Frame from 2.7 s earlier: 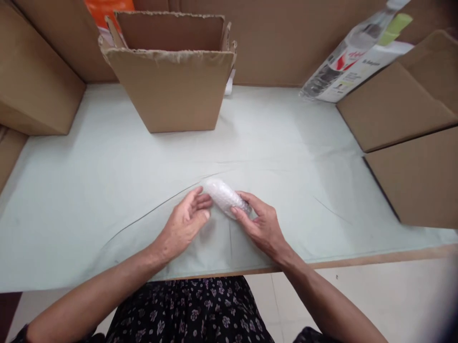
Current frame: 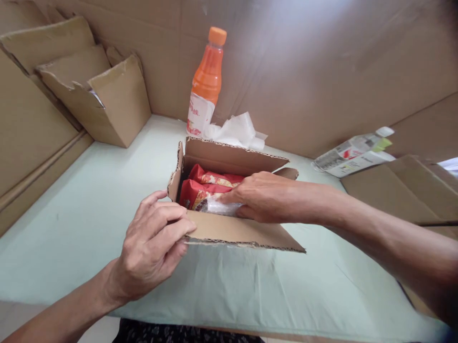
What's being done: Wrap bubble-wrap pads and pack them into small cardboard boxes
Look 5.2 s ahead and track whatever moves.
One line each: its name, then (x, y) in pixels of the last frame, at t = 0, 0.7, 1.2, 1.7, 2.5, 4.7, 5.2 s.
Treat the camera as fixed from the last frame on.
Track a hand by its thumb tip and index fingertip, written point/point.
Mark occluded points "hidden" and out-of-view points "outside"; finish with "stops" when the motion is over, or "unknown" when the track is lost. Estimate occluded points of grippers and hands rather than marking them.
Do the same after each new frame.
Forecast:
cardboard box with red snack packets: (230, 198) (223, 184) (199, 175) (368, 233) (379, 196) hidden hidden
cardboard box with purple tissue packs: (102, 100) (102, 100) (102, 100) (102, 100) (102, 100) (102, 100) (133, 146)
left hand: (179, 227)/(193, 227) (171, 221)/(171, 202) (190, 213)/(179, 194) (307, 222)/(309, 197) (340, 227)/(343, 206) (126, 110)/(110, 84) (97, 167)/(100, 164)
right hand: (237, 207)/(225, 212) (259, 193)/(244, 189) (247, 208)/(248, 190) (362, 272)/(361, 261) (347, 241)/(359, 226) unknown

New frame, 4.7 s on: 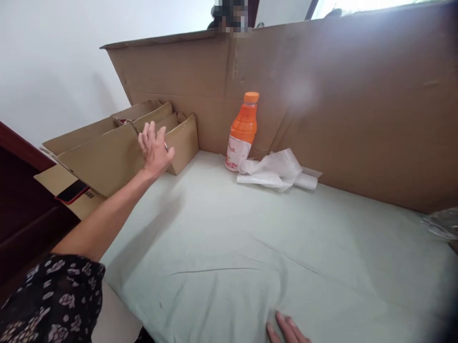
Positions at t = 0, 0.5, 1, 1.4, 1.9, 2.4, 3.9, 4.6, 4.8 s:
cardboard box with purple tissue packs: (179, 143) (172, 174) (169, 218) (248, 217) (242, 227) hidden (240, 166) stops
flat bubble-wrap sheet: (281, 165) (281, 165) (281, 165) (281, 165) (277, 167) (340, 230) (340, 230) (340, 230) (241, 263)
left hand: (178, 152)/(173, 137) (152, 188)/(154, 187) (159, 239)/(152, 225) (209, 230)/(203, 212) (203, 231)/(192, 238) unknown

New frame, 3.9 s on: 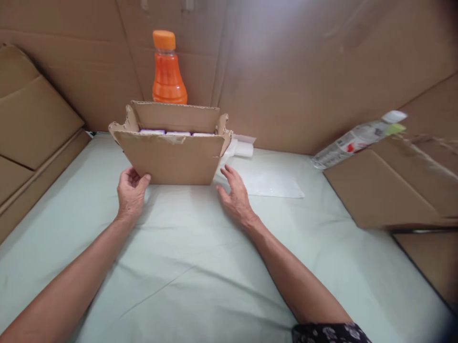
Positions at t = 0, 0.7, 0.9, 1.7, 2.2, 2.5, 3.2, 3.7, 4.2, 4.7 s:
flat bubble-wrap sheet: (272, 183) (272, 183) (206, 241) (200, 237) (206, 238) (203, 236) (204, 249) (175, 117) (173, 130) (173, 130)
left hand: (150, 174)/(137, 168) (147, 243)/(146, 224) (173, 258)/(184, 252) (158, 248)/(158, 250) (109, 282)/(131, 259) (172, 257)/(184, 250) (162, 243)/(164, 228) (133, 97)/(139, 92) (145, 120)/(142, 122) (110, 104)/(112, 97)
right hand: (219, 186)/(219, 168) (215, 245)/(208, 231) (197, 264)/(189, 252) (236, 242)/(235, 242) (248, 292)/(230, 275) (211, 275)/(202, 258) (236, 254)/(232, 240) (204, 114)/(209, 114) (207, 123)/(213, 121) (231, 121)/(224, 125)

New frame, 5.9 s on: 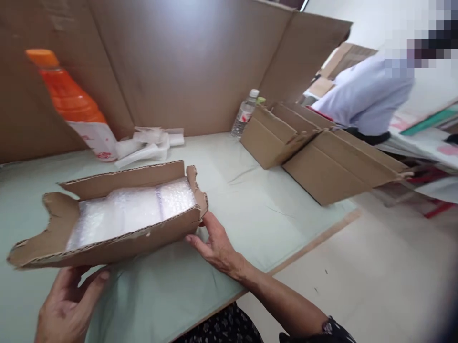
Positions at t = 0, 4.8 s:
cardboard box with purple tissue packs: (118, 217) (283, 175)
right hand: (189, 235)/(190, 212) (174, 226)/(158, 204)

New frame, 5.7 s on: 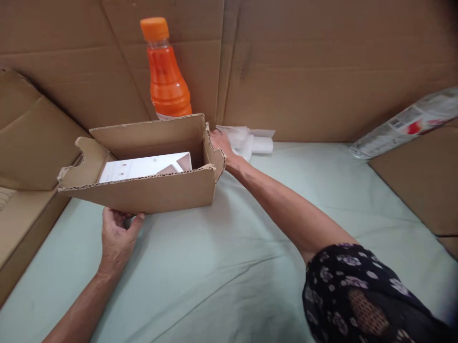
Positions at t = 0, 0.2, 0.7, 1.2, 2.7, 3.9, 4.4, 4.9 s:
cardboard box with white carton: (150, 170) (147, 167) (146, 178) (155, 162) stops
rolled bubble-wrap pad: (233, 141) (233, 123) (231, 217) (231, 217) (231, 217) (243, 299) (242, 306) (237, 308)
left hand: (142, 211)/(123, 206) (142, 211)/(125, 205) (141, 212)/(124, 200) (143, 199)/(124, 181) (230, 233)/(230, 217) outside/(228, 336) outside outside
right hand: (204, 142)/(201, 140) (229, 122)/(228, 113) (241, 211)/(234, 193) (231, 205)/(228, 185) (281, 261)/(275, 239) outside outside outside

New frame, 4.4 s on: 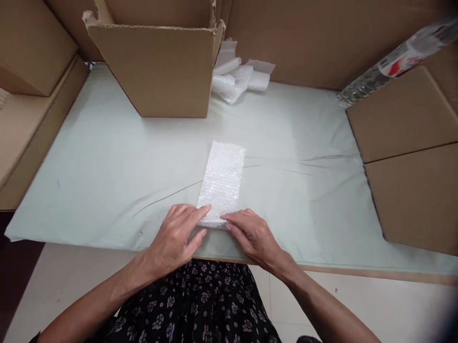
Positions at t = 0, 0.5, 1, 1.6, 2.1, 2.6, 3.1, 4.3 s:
cardboard box with white carton: (159, 59) (159, 59) (159, 59) (159, 59) (159, 59) (169, 58) (178, 131) (174, 141)
rolled bubble-wrap pad: (222, 186) (218, 188) (214, 188) (212, 191) (219, 211) (250, 193) (323, 52) (225, 145)
left hand: (203, 223)/(213, 203) (198, 220)/(212, 205) (198, 211)/(207, 193) (194, 204)/(181, 179) (206, 206)/(208, 171) (155, 50)/(163, 47) (140, 152)/(148, 151) (113, 178)/(90, 148)
right hand: (226, 221)/(218, 217) (226, 220)/(219, 212) (226, 213)/(218, 205) (218, 200)/(213, 192) (221, 201)/(220, 198) (258, 183)/(257, 180) (341, 30)/outside (253, 164)/(256, 149)

